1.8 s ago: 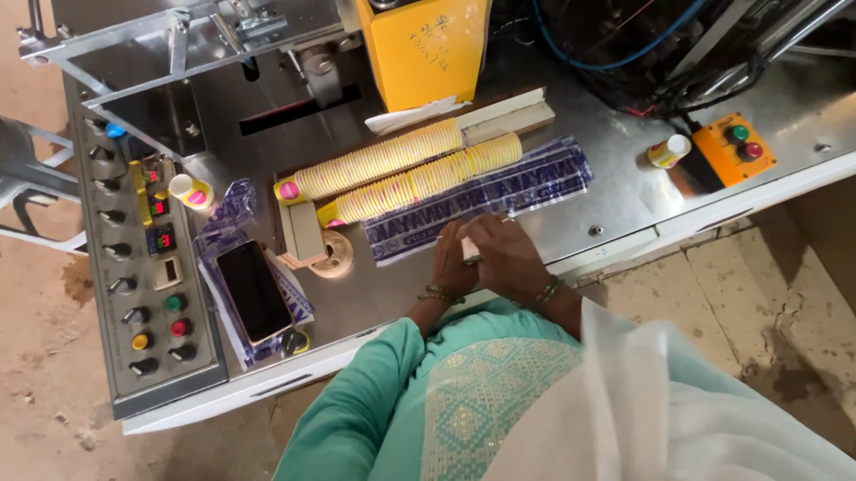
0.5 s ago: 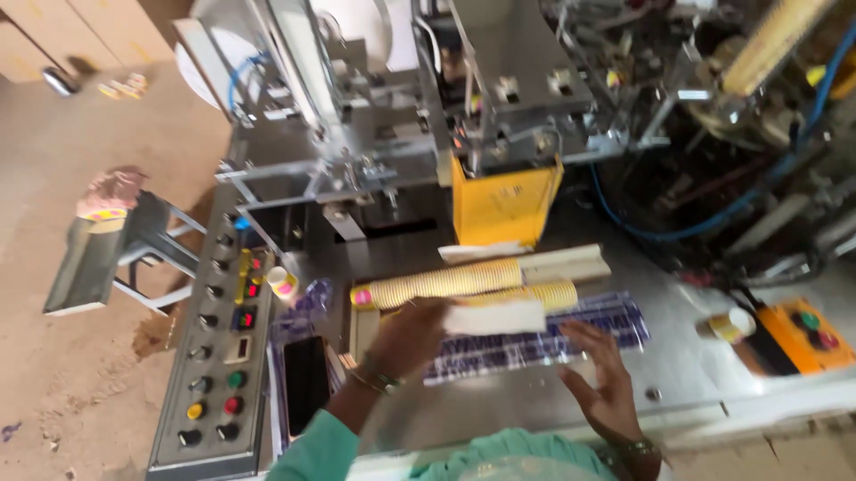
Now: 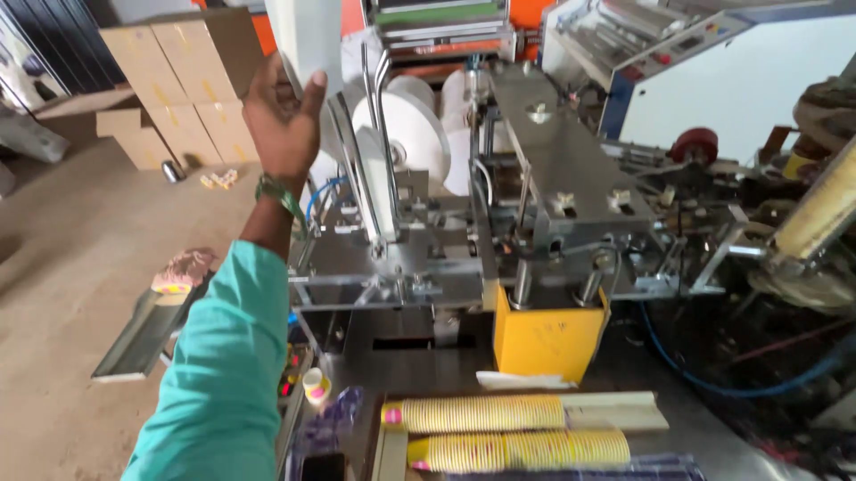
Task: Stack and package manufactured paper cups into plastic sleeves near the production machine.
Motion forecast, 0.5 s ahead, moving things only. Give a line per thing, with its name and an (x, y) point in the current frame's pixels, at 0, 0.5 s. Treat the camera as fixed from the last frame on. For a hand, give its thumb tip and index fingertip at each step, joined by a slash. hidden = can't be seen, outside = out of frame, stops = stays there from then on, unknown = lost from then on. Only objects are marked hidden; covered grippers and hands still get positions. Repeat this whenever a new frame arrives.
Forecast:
white paper cup blank: (308, 37) (486, 278)
left hand: (327, 79)/(297, 55) (445, 327)/(440, 284)

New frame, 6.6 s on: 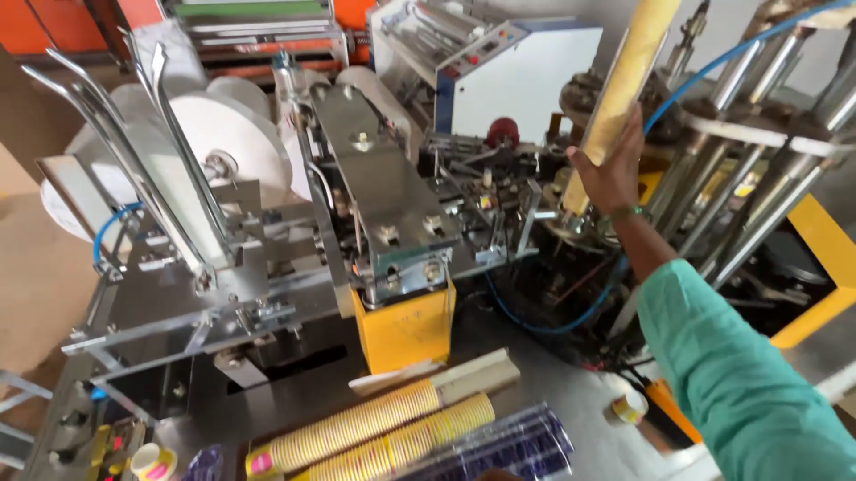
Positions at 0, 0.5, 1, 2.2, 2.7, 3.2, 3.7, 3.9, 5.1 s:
long stack of yellow paper cups: (626, 83) (656, 21) (594, 92) (481, 378) (477, 363) (481, 357) (494, 351) (498, 351) (484, 372)
right hand: (565, 156)/(631, 111) (598, 75)/(664, 50) (582, 166)/(625, 116) (510, 376)/(515, 366) (456, 396)/(453, 366) (424, 410)/(414, 377) (421, 410)/(414, 379) (420, 409)/(412, 379) outside/(511, 478)

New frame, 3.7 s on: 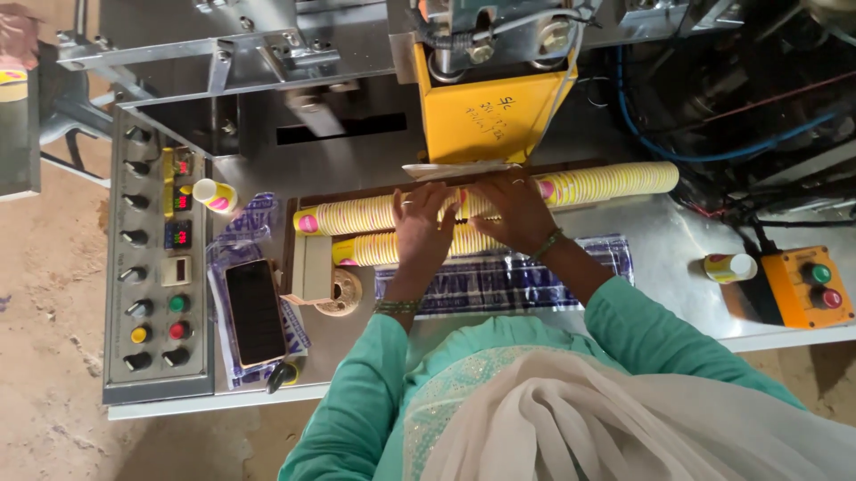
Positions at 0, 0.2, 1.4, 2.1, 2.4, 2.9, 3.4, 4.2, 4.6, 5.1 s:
long stack of yellow paper cups: (598, 183) (604, 186) (570, 204) stops
clear plastic sleeve with purple print: hidden hidden (495, 300) (490, 313) (455, 315) (454, 381) (481, 391) (458, 366) (452, 377) (398, 331)
left hand: (457, 207)/(450, 191) (470, 208)/(458, 191) (442, 316)/(442, 311) (383, 357)/(381, 344) (328, 359)/(318, 342) (413, 371)/(408, 354) (419, 365)/(413, 344) (438, 352)/(418, 354) (436, 353)/(441, 340) (393, 275)/(394, 273)
right hand: (475, 224)/(475, 187) (474, 223)/(473, 186) (548, 316)/(557, 308) (602, 294)/(597, 278) (588, 284)/(596, 278) (445, 356)/(436, 327) (462, 354)/(451, 327) (461, 343)/(477, 341) (459, 351)/(463, 351) (406, 337)/(415, 315)

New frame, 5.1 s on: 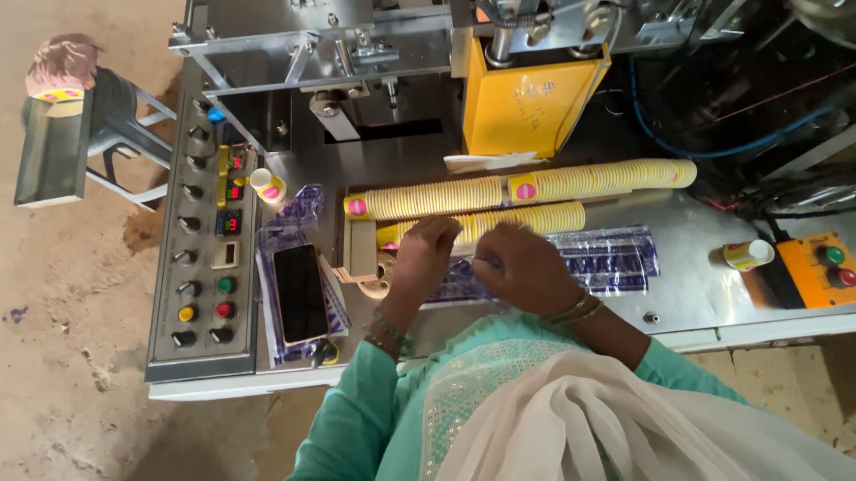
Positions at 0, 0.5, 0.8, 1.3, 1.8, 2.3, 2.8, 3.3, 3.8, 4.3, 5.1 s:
long stack of yellow paper cups: (424, 199) (424, 199) (424, 199) (424, 199) (424, 199) (453, 204) (517, 232) (499, 256) (491, 272) (499, 214) (553, 282)
clear plastic sleeve with purple print: (464, 271) (481, 261) (489, 267) (481, 260) (486, 279) (477, 278) (469, 227) (425, 169) (467, 232) (499, 214) (556, 272)
left hand: (455, 229)/(455, 229) (480, 256)/(463, 212) (476, 249)/(475, 209) (478, 236)/(475, 239) (419, 225)/(421, 226) (401, 227)/(399, 227) (463, 186)/(467, 171) (424, 101)/(429, 96) (512, 325)/(520, 310) (595, 311)/(607, 295) (565, 270)/(552, 196)
right hand: (479, 266)/(487, 247) (489, 238)/(487, 213) (497, 237)/(509, 239) (488, 260)/(498, 268) (487, 226)/(497, 206) (513, 209)/(523, 185) (502, 197)/(503, 118) (484, 236)/(458, 165) (544, 344)/(517, 303) (569, 278)/(591, 205) (563, 278)/(573, 295)

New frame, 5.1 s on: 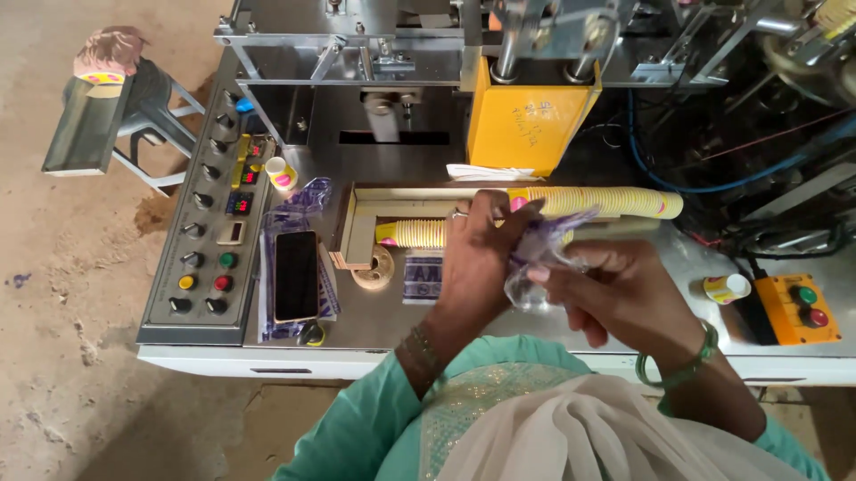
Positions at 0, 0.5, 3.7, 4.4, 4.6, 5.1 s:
long stack of yellow paper cups: (535, 274) (608, 290) outside hidden hidden hidden
long stack of yellow paper cups: (595, 202) (595, 202) (475, 190) (453, 184) (456, 179) (459, 179)
clear plastic sleeve with purple print: (538, 265) (604, 276) outside hidden hidden hidden
left hand: (548, 273)/(540, 203) (552, 219)/(572, 202) outside (451, 201)/(456, 192) (489, 189)/(497, 180) (520, 178)/(515, 162)
right hand: (545, 275)/(553, 293) (633, 175)/(617, 170) (533, 160)/(534, 164) (538, 188)/(533, 179) (535, 186)/(532, 176) (521, 194)/(538, 175)

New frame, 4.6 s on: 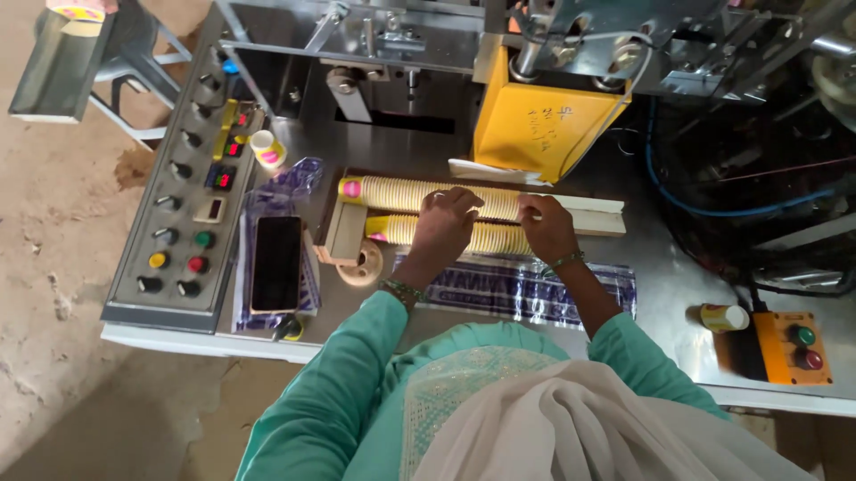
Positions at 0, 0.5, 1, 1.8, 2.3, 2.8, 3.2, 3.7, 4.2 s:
clear plastic sleeve with purple print: hidden hidden hidden (512, 292) (508, 286) (492, 293) stops
left hand: (472, 216)/(481, 206) (508, 202)/(505, 183) (492, 239)/(495, 231) (458, 291)/(464, 287) (421, 284)/(427, 260) (443, 289)/(420, 292) (464, 287)/(458, 273) (475, 292)/(468, 291) (477, 298)/(467, 299)
right hand: (524, 210)/(522, 198) (508, 217)/(529, 197) (572, 229)/(588, 209) (557, 322)/(574, 304) (597, 297)/(617, 286) (540, 285)/(545, 265) (497, 269)/(497, 258) (485, 278)/(490, 256) (496, 269)/(503, 250)

